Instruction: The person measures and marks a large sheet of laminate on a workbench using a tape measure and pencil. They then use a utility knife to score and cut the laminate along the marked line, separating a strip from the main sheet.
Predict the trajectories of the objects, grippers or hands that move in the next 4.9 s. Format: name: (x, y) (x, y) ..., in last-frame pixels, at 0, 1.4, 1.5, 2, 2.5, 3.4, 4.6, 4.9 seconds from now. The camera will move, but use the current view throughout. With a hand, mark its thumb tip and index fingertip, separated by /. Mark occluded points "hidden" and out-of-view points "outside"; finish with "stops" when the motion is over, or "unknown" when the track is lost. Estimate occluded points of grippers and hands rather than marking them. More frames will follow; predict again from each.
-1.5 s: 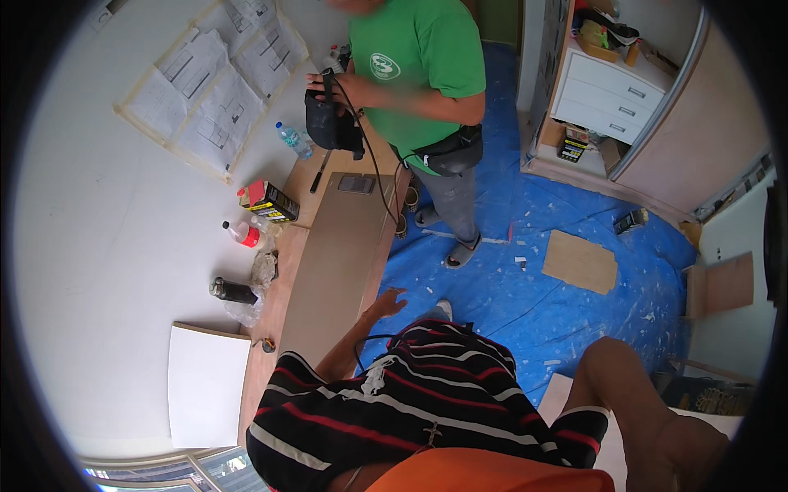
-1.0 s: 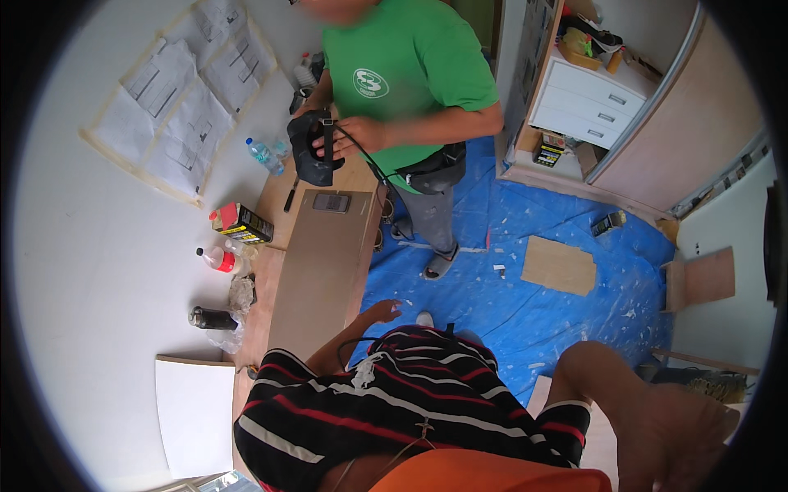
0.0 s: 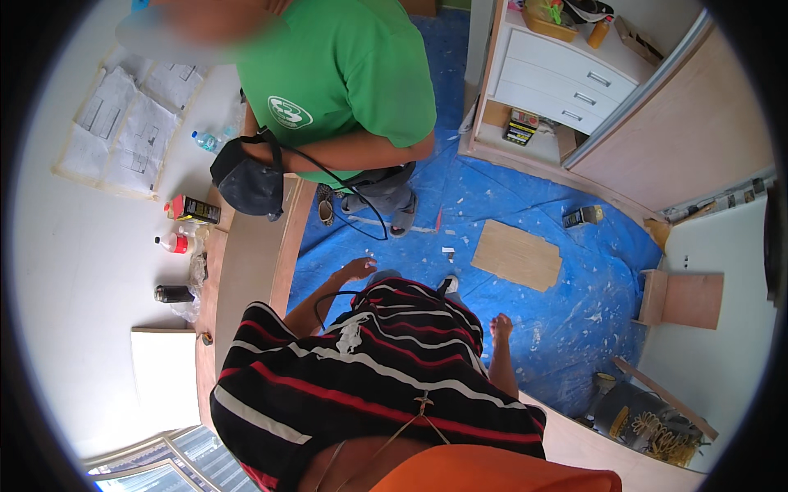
left hand: (377, 271)/(375, 264) (431, 228)/(428, 232) (438, 216)/(436, 220) (449, 208)/(442, 206) (442, 188)/(438, 190) (383, 98)/(384, 105) (403, 16)/(403, 22) (402, 6)/(402, 12)
right hand: (497, 317)/(498, 313) (532, 197)/(529, 202) (538, 184)/(534, 188) (502, 136)/(500, 139) (443, 118)/(440, 121) (417, 50)/(416, 52) (445, 5)/(447, 6) outside

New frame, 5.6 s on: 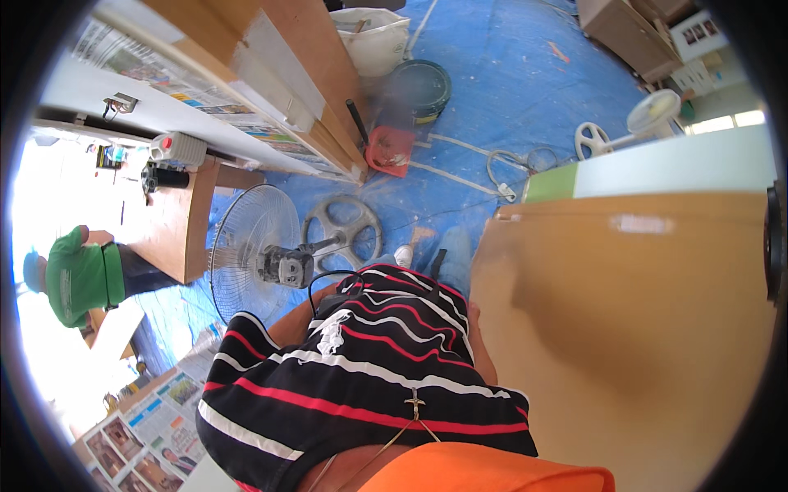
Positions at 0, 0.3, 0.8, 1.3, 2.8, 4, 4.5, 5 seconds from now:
left hand: (354, 295)/(358, 288) (378, 248)/(381, 241) (426, 109)/(427, 112) (460, 62)/(456, 68) (546, 15)/(542, 19) (638, 66)/(636, 68) (670, 86)/(667, 87) (684, 100)/(683, 101)
right hand: (464, 295)/(461, 296) (474, 256)/(472, 259) (579, 113)/(577, 115) (547, 125)/(547, 130) (557, 119)/(558, 126) (638, 105)/(635, 105) (677, 130)/(675, 131) (664, 105)/(660, 106)

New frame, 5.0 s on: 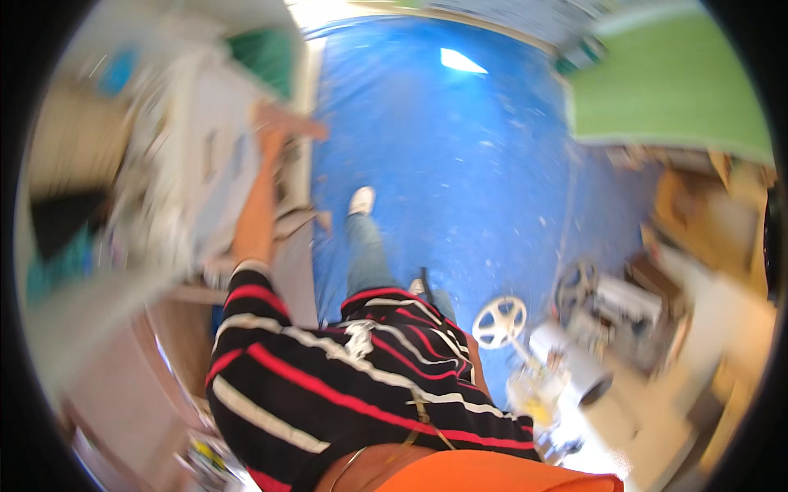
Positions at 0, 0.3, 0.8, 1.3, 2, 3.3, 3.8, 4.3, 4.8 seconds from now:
light wooden plank: (291, 123) (290, 127) (358, 132) (440, 334) (367, 382) (481, 419) (525, 422) (559, 422) (588, 413)
left hand: (283, 128)/(281, 124) (267, 115)/(249, 115) (367, 146)/(371, 133) (437, 364)/(445, 364) (453, 439)/(452, 439) (541, 436)/(541, 431) (566, 432)/(566, 427) (588, 427)/(589, 422) (609, 419)/(609, 415)
right hand: (461, 333)/(458, 330) (458, 333)/(456, 334) (410, 327)/(405, 325) (425, 358)/(417, 342) (380, 402)/(374, 393) (489, 435)/(487, 428) (516, 438)/(512, 433) (567, 439)/(566, 434) (595, 428)/(592, 424)

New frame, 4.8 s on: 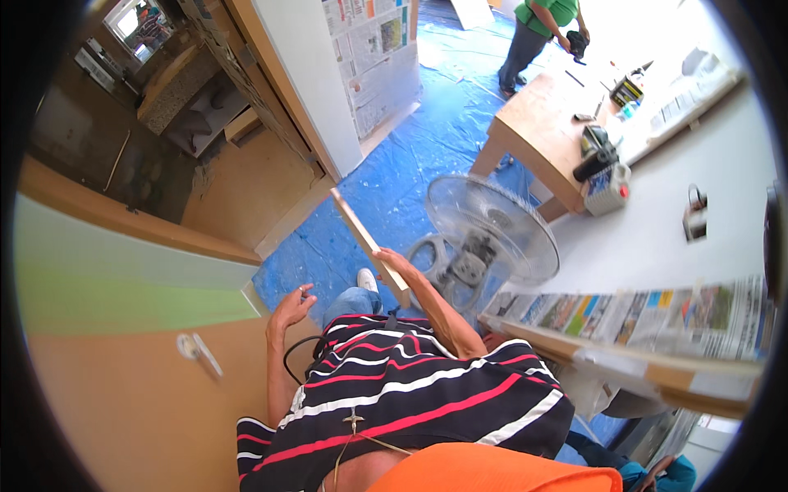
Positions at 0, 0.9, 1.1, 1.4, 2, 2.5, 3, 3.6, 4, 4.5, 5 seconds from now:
light wooden plank: (371, 246) (425, 106) (446, 86) (473, 66) (491, 21) (498, 2) (521, 2) (559, 15) (580, 28) (591, 41) (592, 47)
large gray-brown laminate sheet: hidden (570, 53) (570, 53) (570, 53) (570, 53) (570, 53) (570, 53) (570, 53) (570, 53) (570, 53) (584, 66)
left hand: (314, 299)/(310, 286) (408, 72)/(411, 73) (455, 47)/(455, 46) (477, 45)/(472, 50) (488, 4)/(484, 5) outside outside/(520, 2) (558, 2)/(557, 8) (581, 24)/(579, 29) (583, 40)/(582, 40) (583, 38)/(580, 38)
right hand: (372, 252)/(374, 250) (428, 86)/(420, 99) (447, 67)/(445, 78) (471, 51)/(473, 60) (492, 7)/(492, 14) outside outside (551, 4)/(562, 11) (569, 16)/(580, 22) (586, 28)/(594, 33) (590, 37)/(599, 42)

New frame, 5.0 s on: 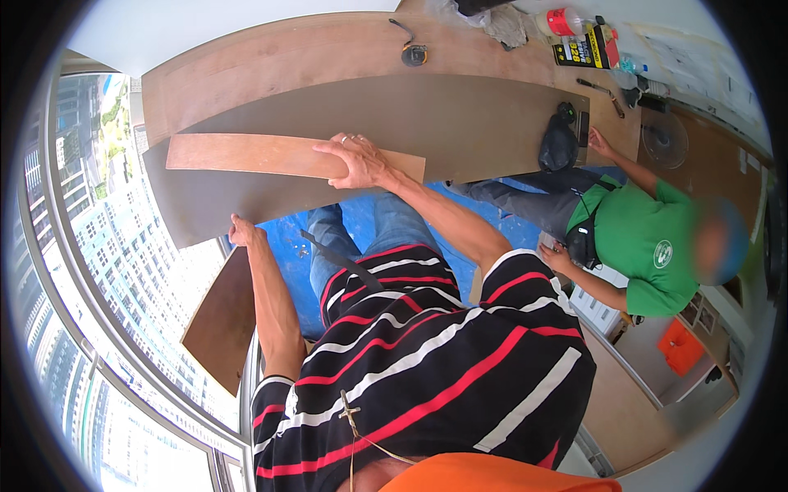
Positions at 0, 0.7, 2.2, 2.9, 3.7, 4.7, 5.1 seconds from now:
light wooden plank: (293, 156) (314, 139) (307, 129) (304, 125) (305, 128) (320, 126) (315, 131)
large gray-brown laminate sheet: (363, 123) (355, 157) (338, 146) (317, 147) (316, 152) (369, 140) (368, 145)
left hand: (233, 213)/(235, 219) (233, 226)/(234, 226) (246, 216)/(249, 221) (254, 210)/(258, 217) (191, 225)/(191, 229) (180, 188)/(168, 196) (168, 189)/(163, 202)
right hand: (335, 181)/(318, 147) (358, 142)/(337, 116) (355, 136)/(339, 108) (279, 57)/(277, 26) (295, 151)/(281, 114) (282, 151)/(274, 119) (421, 168)/(441, 168)

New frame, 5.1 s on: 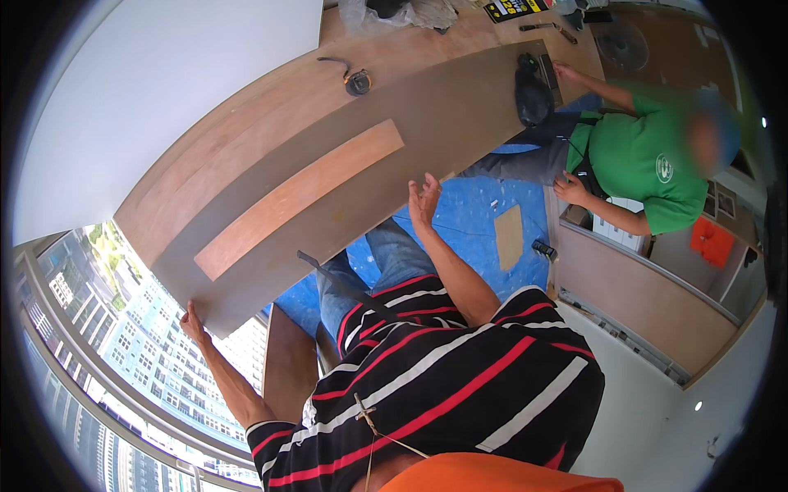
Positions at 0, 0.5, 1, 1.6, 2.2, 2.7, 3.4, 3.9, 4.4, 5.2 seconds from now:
light wooden plank: (299, 189) (299, 189) (299, 189) (299, 189) (299, 189) (296, 188) (248, 210) (251, 221) (261, 225) (263, 229)
large gray-brown laminate sheet: (351, 176) (350, 177) (352, 176) (352, 179) (320, 201) (295, 229) (253, 259) (263, 262) (291, 242) (306, 237)
left hand: (189, 299)/(190, 310) (188, 305)/(186, 318) (189, 305)/(183, 320) (187, 307)/(182, 319) (187, 309)/(185, 314) (198, 296)/(198, 297) (186, 295)/(196, 292) (188, 292)/(192, 296) (186, 299)/(191, 305) (186, 305)/(182, 312)
right hand: (410, 182)/(428, 174) (433, 183)/(432, 187) (426, 181)/(434, 188) (427, 181)/(435, 187) (398, 152)/(412, 133) (291, 219)/(255, 200) (243, 242)/(206, 230) (236, 251)/(200, 238) (338, 186)/(319, 144) (349, 166)/(333, 134)

